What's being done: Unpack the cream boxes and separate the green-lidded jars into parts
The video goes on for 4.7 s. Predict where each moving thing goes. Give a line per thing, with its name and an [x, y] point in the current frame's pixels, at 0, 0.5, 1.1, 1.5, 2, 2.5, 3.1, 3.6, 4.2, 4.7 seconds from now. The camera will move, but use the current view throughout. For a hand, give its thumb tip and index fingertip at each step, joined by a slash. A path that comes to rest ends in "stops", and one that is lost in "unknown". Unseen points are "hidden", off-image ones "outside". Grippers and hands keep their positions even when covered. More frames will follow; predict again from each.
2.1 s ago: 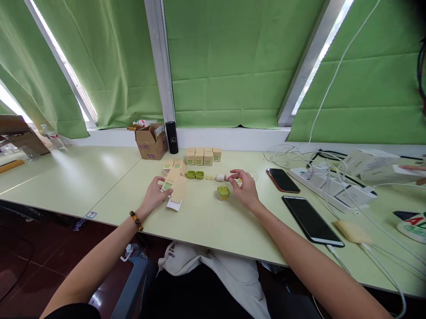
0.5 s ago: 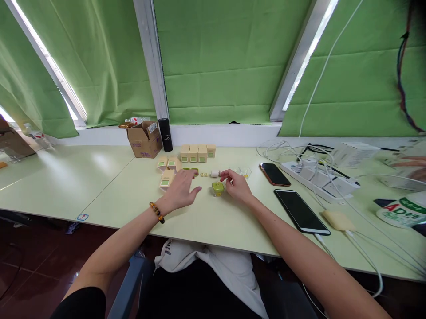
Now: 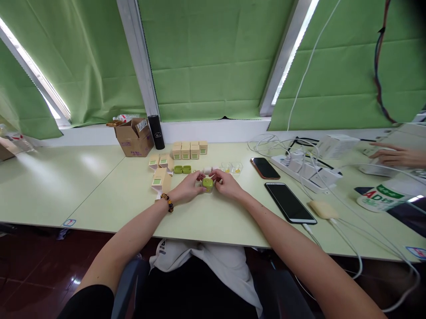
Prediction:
green jar lid: [208, 183] [204, 179] [199, 178] [201, 180] [202, 180] [203, 182] [203, 182] [200, 175] [190, 166] [190, 168]
clear outer jar: [208, 189] [204, 186] [199, 184] [201, 186] [202, 186] [203, 188] [203, 188] [201, 187] [208, 172] [222, 164]
left hand: [207, 189]/[206, 179] [201, 187]/[200, 174] [191, 186]/[198, 170] [202, 188]/[199, 173] [196, 179]/[198, 171] [192, 184]/[199, 173] [202, 180]/[203, 180] [196, 170]/[197, 171] [185, 163]/[186, 166] [185, 164]/[187, 167]
right hand: [217, 186]/[209, 178] [214, 186]/[206, 174] [213, 187]/[206, 181] [210, 188]/[205, 178] [210, 186]/[205, 174] [204, 190]/[204, 174] [203, 190]/[203, 177] [205, 189]/[203, 175] [210, 177]/[212, 164] [228, 161]/[219, 168]

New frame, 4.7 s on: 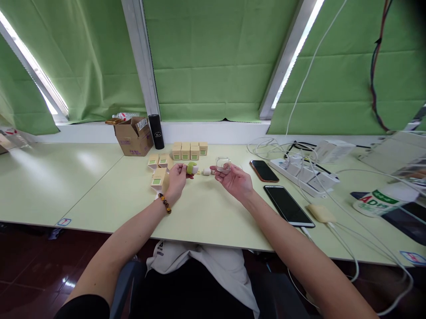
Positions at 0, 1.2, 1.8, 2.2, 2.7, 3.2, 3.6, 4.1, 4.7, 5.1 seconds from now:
green jar lid: [190, 168] [192, 169] [196, 173] [200, 177] [214, 175] [209, 175] [207, 174] [202, 175] stops
clear outer jar: [223, 165] [240, 178] stops
white inner cup: [195, 169] [197, 170] [202, 174] [206, 176] [208, 174] [202, 176] [201, 173] [207, 176] stops
left hand: [185, 164]/[187, 167] [188, 163]/[188, 168] [200, 172]/[197, 174] [207, 178]/[207, 179] [199, 179]/[201, 167] [207, 182]/[207, 170] [207, 180]/[203, 169] [208, 179]/[204, 172] [209, 181]/[204, 171] [203, 178]/[207, 169]
right hand: [229, 162]/[220, 169] [249, 178]/[244, 174] [200, 184]/[203, 168] [204, 182]/[205, 171] [205, 181]/[207, 170] [206, 180]/[209, 170] [210, 174]/[209, 167] [207, 179]/[204, 169] stops

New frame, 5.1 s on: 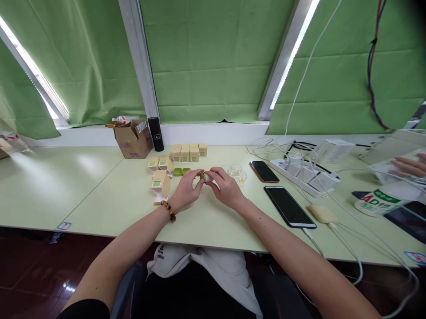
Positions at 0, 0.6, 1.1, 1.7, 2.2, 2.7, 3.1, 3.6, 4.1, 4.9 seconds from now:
white inner cup: [208, 178] [206, 178] [206, 179] [208, 178] [210, 174] [223, 166] [223, 166] [218, 175] [215, 177] [216, 178]
left hand: [203, 179]/[206, 171] [202, 180]/[206, 171] [201, 181]/[207, 174] [206, 184]/[208, 173] [205, 182]/[206, 172] [201, 178]/[200, 168] [199, 175]/[197, 164] [199, 175]/[197, 164] [199, 175]/[197, 164] [197, 167]/[201, 170]
right hand: [208, 181]/[202, 173] [206, 182]/[201, 174] [206, 182]/[202, 174] [208, 180]/[205, 173] [211, 177]/[209, 171] [230, 159]/[222, 166] [224, 165]/[226, 160] [219, 178]/[216, 172] [217, 180]/[215, 175] [210, 180]/[210, 168]

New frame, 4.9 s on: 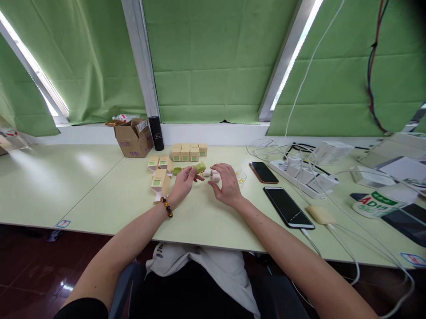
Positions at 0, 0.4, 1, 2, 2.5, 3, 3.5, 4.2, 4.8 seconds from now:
green jar lid: [200, 168] [203, 173] [209, 178] [208, 178] [207, 180] stops
left hand: [197, 167]/[201, 170] [197, 168]/[206, 179] [205, 176]/[205, 177] [202, 178]/[204, 177] [202, 179]/[204, 181] [206, 181]/[206, 167] [205, 183]/[202, 171] [202, 185]/[206, 175] [201, 182]/[206, 173]
right hand: [210, 180]/[210, 168] [206, 184]/[206, 168] [208, 182]/[210, 169] [207, 183]/[207, 171] [207, 184]/[204, 172] [211, 183]/[204, 170] [212, 181]/[207, 172] [210, 179]/[205, 178] [211, 179]/[207, 180]

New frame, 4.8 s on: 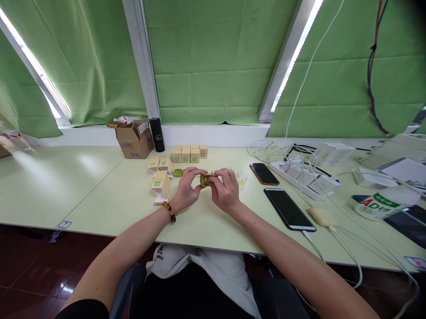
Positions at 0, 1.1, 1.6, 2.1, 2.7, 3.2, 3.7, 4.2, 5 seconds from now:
green jar lid: [205, 180] [190, 166] [184, 164] [189, 177] [188, 180] [189, 179] [189, 179] hidden hidden
small yellow insert: hidden [214, 175] [204, 180] [199, 179] stops
left hand: [201, 183]/[206, 175] [189, 164]/[190, 169] [186, 163]/[186, 168] [191, 180]/[190, 182] [187, 185]/[185, 185] [188, 183]/[187, 180] [185, 184]/[187, 180] [189, 180]/[192, 179] [191, 180]/[194, 180]
right hand: [212, 180]/[207, 182] [217, 175]/[213, 176] [208, 179]/[205, 182] [202, 179]/[200, 181] [201, 179]/[200, 180] [202, 179]/[200, 181] [218, 164]/[214, 165] [222, 176]/[214, 173] [214, 178]/[206, 171]

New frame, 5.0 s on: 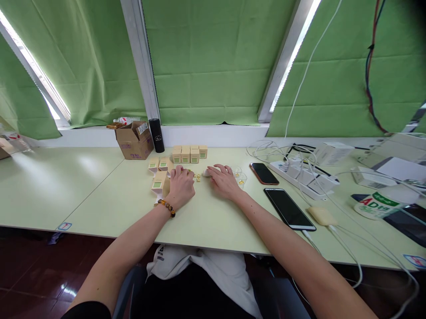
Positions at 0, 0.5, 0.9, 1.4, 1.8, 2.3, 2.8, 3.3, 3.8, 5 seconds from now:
beige cream box with green label: [203, 152] [203, 152] [203, 152] [203, 152] [202, 153] [205, 165] [206, 186] stops
left hand: [191, 181]/[194, 180] [208, 199]/[212, 194] [210, 205]/[215, 201] [211, 204]/[215, 200] [212, 204]/[214, 201] [192, 173]/[196, 167] [192, 191]/[200, 172] [191, 189]/[196, 175] [190, 186]/[194, 176] [202, 193]/[205, 176]
right hand: [214, 178]/[206, 171] [234, 162]/[229, 161] [226, 156]/[225, 152] [206, 156]/[205, 143] [205, 156]/[205, 149] [208, 162]/[212, 152] [210, 195]/[209, 177] [218, 187]/[217, 175] [209, 194]/[211, 174] [207, 195]/[207, 180]

